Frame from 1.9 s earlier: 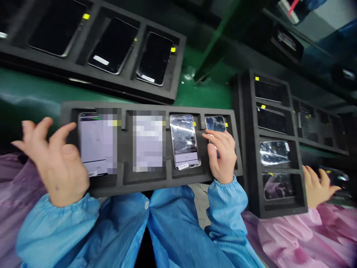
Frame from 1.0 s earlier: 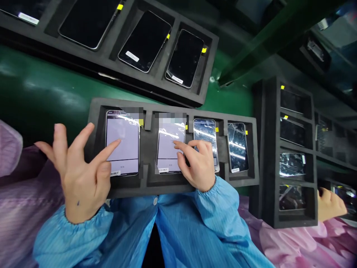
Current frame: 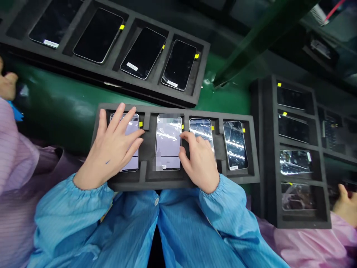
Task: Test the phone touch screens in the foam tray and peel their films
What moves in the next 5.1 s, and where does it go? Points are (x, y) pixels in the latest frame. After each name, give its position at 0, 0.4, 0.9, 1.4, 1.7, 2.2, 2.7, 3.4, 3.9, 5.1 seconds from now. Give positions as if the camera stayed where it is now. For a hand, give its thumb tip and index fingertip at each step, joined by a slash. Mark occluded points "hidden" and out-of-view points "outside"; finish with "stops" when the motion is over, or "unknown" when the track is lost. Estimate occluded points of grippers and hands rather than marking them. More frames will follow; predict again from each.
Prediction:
left hand: (140, 141)/(144, 133) (135, 142)/(136, 139) (133, 139)/(136, 130) (133, 136)/(137, 129) (132, 134)/(136, 130) (130, 134)/(136, 133) (137, 132)/(129, 110) (136, 132)/(127, 104) (136, 136)/(129, 103) (101, 135)/(92, 114)
right hand: (183, 148)/(180, 138) (180, 148)/(173, 140) (181, 141)/(174, 131) (183, 142)/(176, 132) (182, 143)/(175, 133) (183, 142)/(175, 131) (183, 143)/(176, 134) (183, 145)/(175, 136) (184, 148)/(174, 139) (175, 150)/(167, 143)

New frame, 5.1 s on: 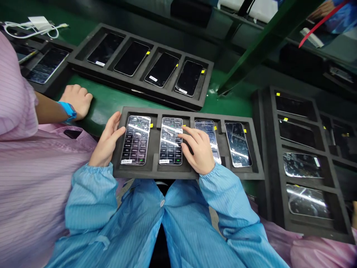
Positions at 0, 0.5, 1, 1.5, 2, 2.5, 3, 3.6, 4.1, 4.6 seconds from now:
left hand: (125, 127)/(119, 111) (136, 133)/(136, 117) (129, 138)/(134, 119) (115, 178)/(126, 159) (117, 180)/(125, 159) (117, 181)/(121, 155) (115, 181)/(121, 158) (117, 181)/(124, 158) (142, 156)/(147, 137) (166, 145)/(162, 127)
right hand: (183, 142)/(177, 137) (184, 139)/(177, 127) (190, 143)/(182, 135) (174, 170)/(164, 169) (171, 172)/(164, 170) (171, 173)/(162, 164) (172, 174)/(163, 165) (171, 172)/(164, 162) (185, 127)/(185, 128) (181, 126)/(181, 128)

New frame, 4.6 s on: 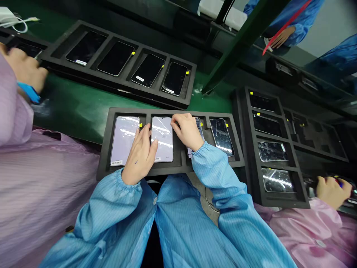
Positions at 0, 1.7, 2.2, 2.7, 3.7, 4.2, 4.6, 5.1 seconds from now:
smartphone with lit screen: (162, 138) (171, 160) (174, 174) (180, 179) (180, 178) (175, 175) (174, 176) (178, 176)
clear screen film with yellow tab: (162, 138) (172, 192) (179, 227) (184, 231) (184, 184) (181, 181) (176, 180) (184, 180)
left hand: (157, 141)/(152, 125) (152, 149)/(187, 155) (153, 167)/(195, 176) (158, 172)/(201, 178) (165, 175)/(182, 171) (154, 171)/(174, 165) (148, 169)/(174, 162) (154, 171)/(168, 157)
right hand: (171, 123)/(170, 125) (203, 192)/(193, 192) unknown

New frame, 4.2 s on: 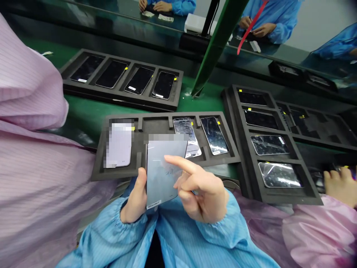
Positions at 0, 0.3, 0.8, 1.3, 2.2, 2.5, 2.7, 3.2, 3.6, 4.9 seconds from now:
smartphone with lit screen: (165, 171) (163, 172) (169, 173) (165, 173) (170, 174) (170, 175) (171, 177) (165, 168) (168, 175) (165, 171)
clear screen film with yellow tab: (166, 173) (165, 176) (169, 174) (165, 172) (169, 175) (161, 173) (167, 174) (165, 169) (155, 174) hidden
left hand: (141, 167)/(163, 162) (134, 165)/(162, 158) (142, 167)/(158, 156) (142, 163)/(164, 152) (155, 156)/(182, 161) (157, 157)/(187, 173) (157, 157)/(186, 171) (149, 155)/(174, 156) (155, 159)/(178, 157) (149, 156)/(181, 162)

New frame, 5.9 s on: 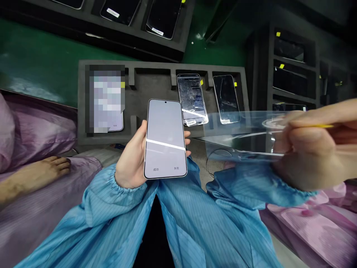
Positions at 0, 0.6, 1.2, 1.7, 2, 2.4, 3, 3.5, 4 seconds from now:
smartphone with lit screen: (166, 138) (167, 136) (166, 134) (166, 134) (166, 134) (165, 133) (159, 101) (158, 105) (158, 105)
clear screen film with yellow tab: (207, 127) (167, 131) (165, 129) (168, 132) (166, 133) (165, 133) (159, 101) (158, 105) (158, 105)
smartphone with lit screen: (107, 102) (107, 102) (107, 102) (107, 102) (107, 102) (107, 102) (107, 102) (107, 102) (100, 103)
clear screen film with yellow tab: (107, 102) (107, 102) (107, 102) (107, 102) (107, 102) (107, 102) (107, 102) (107, 102) (100, 103)
left hand: (147, 120)/(181, 122) (151, 118)/(182, 121) (154, 115)/(180, 120) (155, 114)/(182, 122) (154, 115)/(182, 122) (152, 114)/(179, 120) (134, 80)/(142, 71) (81, 102)/(80, 90) (56, 99)/(74, 89)

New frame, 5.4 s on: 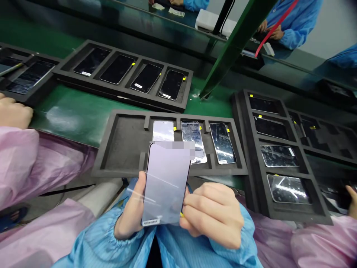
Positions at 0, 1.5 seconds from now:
smartphone with lit screen: (166, 184) (181, 182)
clear screen film with yellow tab: (159, 201) (176, 185)
left hand: (147, 169)/(183, 183) (168, 162)/(196, 185)
right hand: (184, 222)/(180, 215) (180, 159)/(179, 168)

